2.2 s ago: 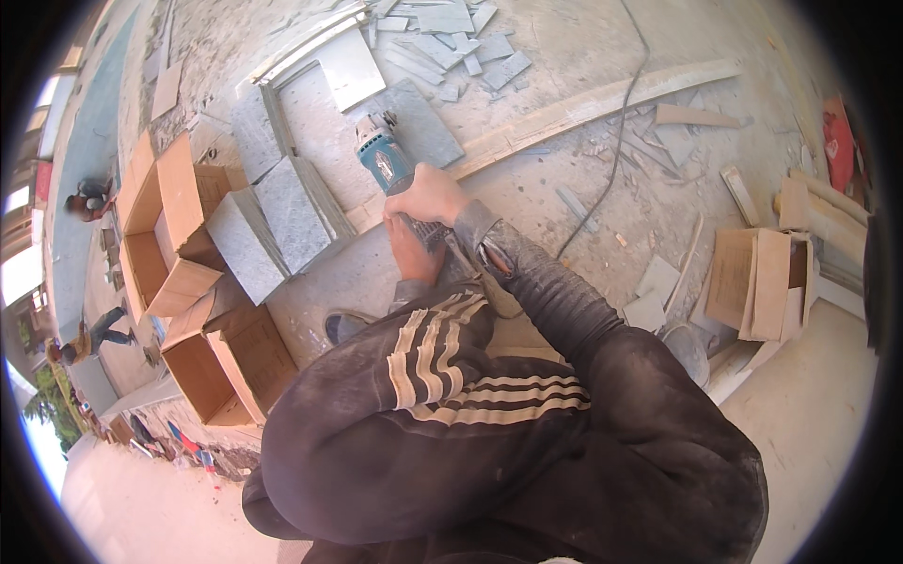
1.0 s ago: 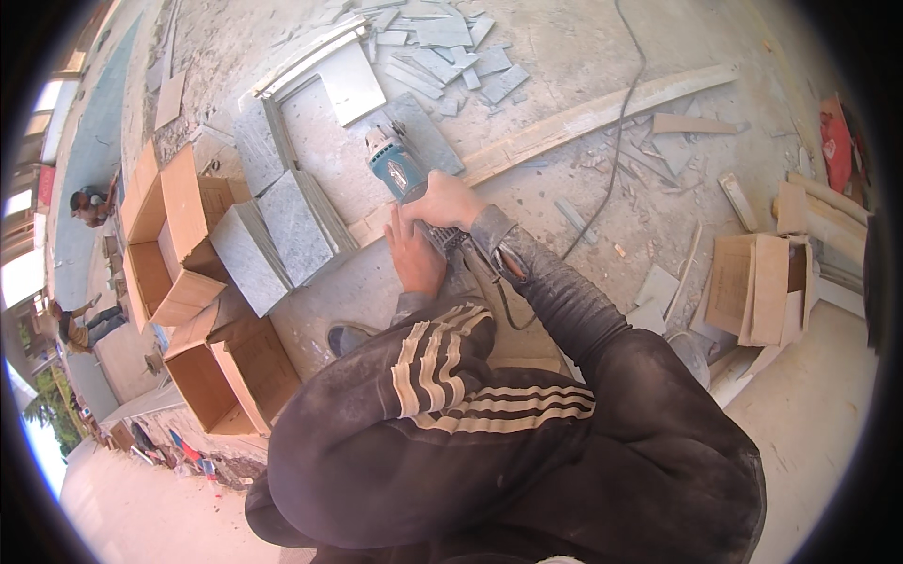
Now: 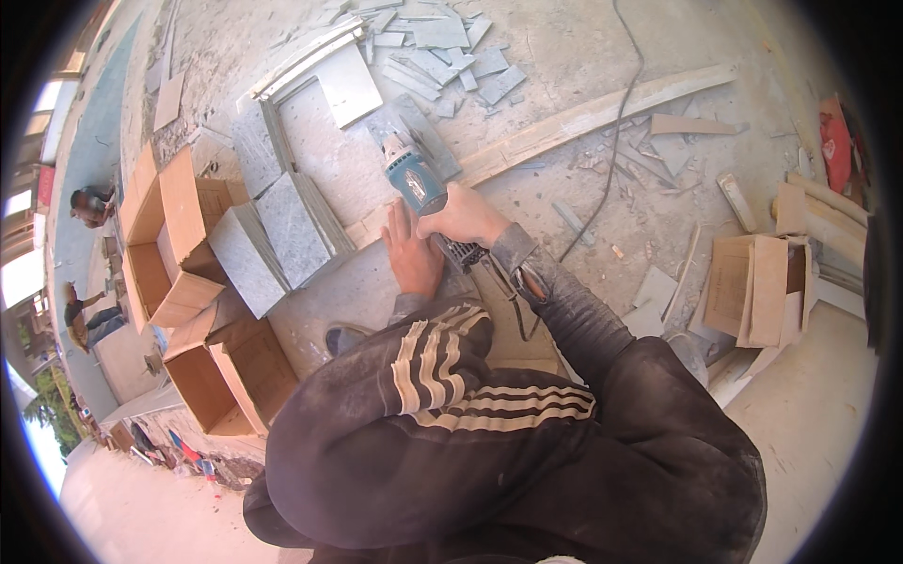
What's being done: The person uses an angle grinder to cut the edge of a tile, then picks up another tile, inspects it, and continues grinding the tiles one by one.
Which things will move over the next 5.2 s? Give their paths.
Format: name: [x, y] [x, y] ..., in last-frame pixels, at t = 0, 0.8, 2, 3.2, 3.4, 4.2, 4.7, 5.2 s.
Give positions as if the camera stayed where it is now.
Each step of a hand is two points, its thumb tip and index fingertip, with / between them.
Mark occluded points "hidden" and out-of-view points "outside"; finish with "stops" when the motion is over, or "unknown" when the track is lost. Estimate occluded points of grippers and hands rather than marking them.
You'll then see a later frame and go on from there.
teal angle grinder: [418, 185] [444, 191] [395, 165] [537, 214] [566, 203] [545, 179] [548, 183] [531, 194]
gray stone tile with pale streaks: [422, 135] [422, 135] [422, 135] [390, 146] [371, 138] [253, 146] [240, 160] [240, 160]
right hand: [424, 230]/[442, 213] [458, 236]/[473, 211] [415, 203]/[431, 184] [545, 267]/[545, 238] [568, 257]/[570, 232] [552, 232]/[555, 208] [552, 232]/[556, 213] [541, 246]/[545, 225]

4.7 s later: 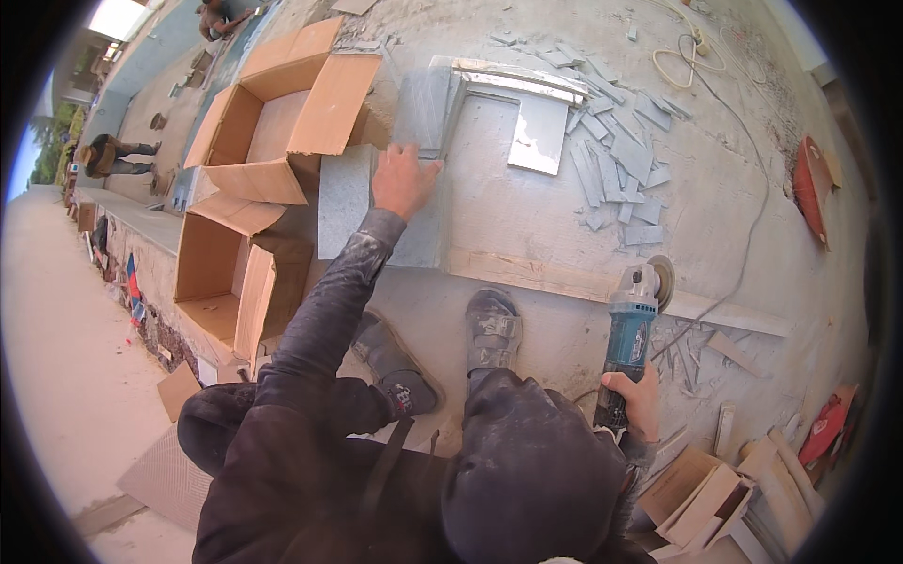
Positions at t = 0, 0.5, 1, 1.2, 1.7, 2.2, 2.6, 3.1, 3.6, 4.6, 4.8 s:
speckled gray stone tile: [418, 228] [418, 228] [431, 176] [429, 192] [440, 180] [473, 204] [473, 203] [461, 221] [441, 195] [396, 261] [375, 283]
left hand: [440, 167]/[414, 147] [448, 234]/[413, 193] [422, 204]/[433, 179] [340, 193]/[461, 158] [337, 174]/[474, 136] [448, 189]/[469, 163] [455, 202]/[456, 173] [426, 194]/[424, 174] [401, 180]/[421, 166] [367, 215]/[457, 163] [322, 316]/[447, 152]
right hand: [608, 377]/[617, 363] [597, 383]/[607, 368] [604, 393]/[614, 378] [603, 390]/[614, 375] [603, 388]/[612, 373] [608, 388]/[616, 373] [608, 393]/[617, 376] stops

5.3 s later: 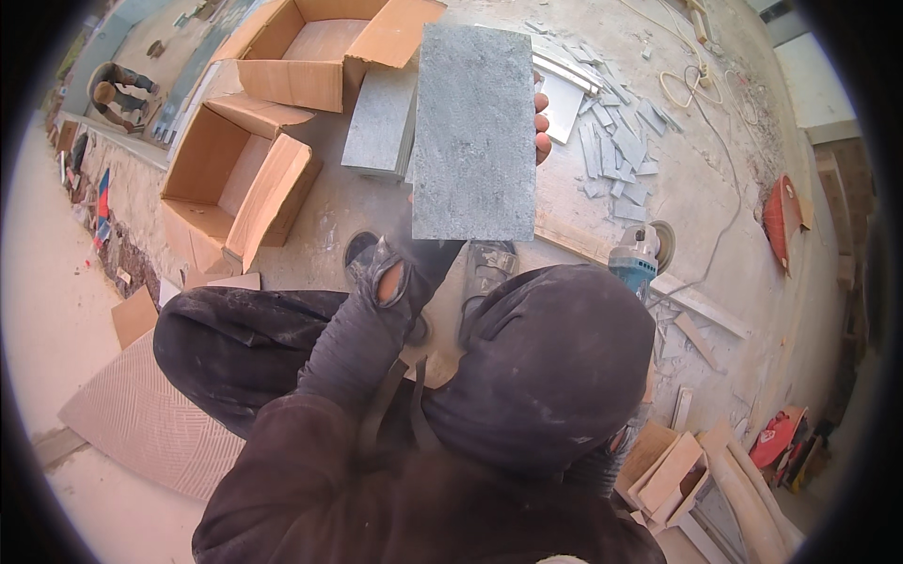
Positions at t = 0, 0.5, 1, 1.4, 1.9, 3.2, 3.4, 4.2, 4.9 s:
speckled gray stone tile: [476, 134] [468, 129] [470, 121] [527, 119] [522, 114] [507, 118] [503, 115] [499, 114] [411, 152]
left hand: [443, 80]/[519, 80] [435, 83]/[512, 80] [451, 85]/[512, 70] [470, 68]/[495, 64] [495, 79]/[481, 54] [433, 60]/[453, 53] [429, 65]/[453, 59] [422, 68]/[453, 60] [400, 82]/[468, 88]

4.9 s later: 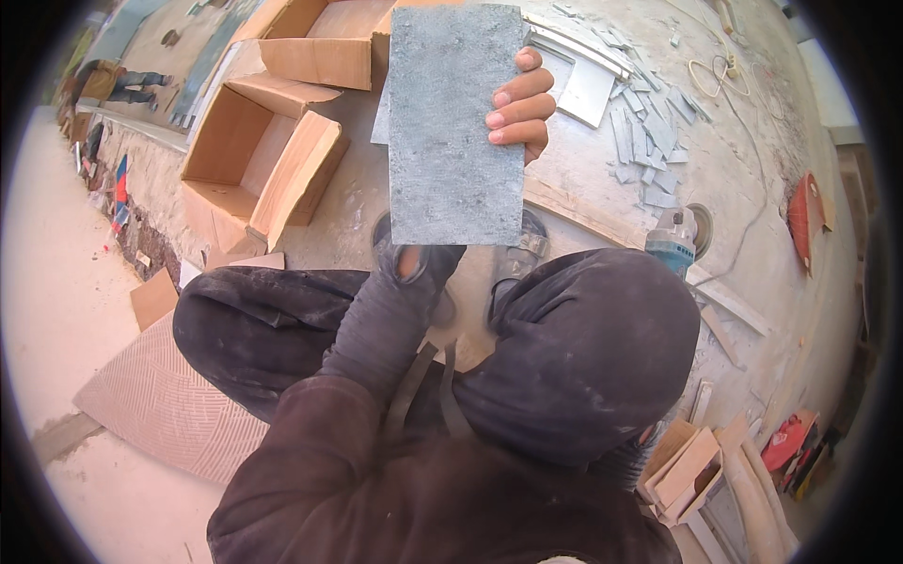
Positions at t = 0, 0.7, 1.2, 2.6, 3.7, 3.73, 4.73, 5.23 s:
teal angle grinder: [672, 248] [674, 245] [674, 244] [669, 266] [662, 284] [661, 284] [659, 273] [662, 262]
speckled gray stone tile: [456, 125] [458, 125] [465, 122] [493, 123] [536, 63] [536, 60] [570, 179] [569, 170]
left hand: [444, 54]/[516, 63] [439, 62]/[539, 66] [413, 89]/[564, 77] [476, 60]/[539, 89] [503, 68]/[478, 36] [503, 67]/[476, 34] [563, 142]/[559, 153] [564, 164]/[544, 138]
right hand: [650, 310]/[645, 299] [653, 306]/[648, 294] [651, 306]/[647, 293] [649, 314]/[653, 299] [639, 318]/[646, 304] [638, 318]/[646, 304] [641, 302]/[643, 294] [645, 288]/[647, 282]

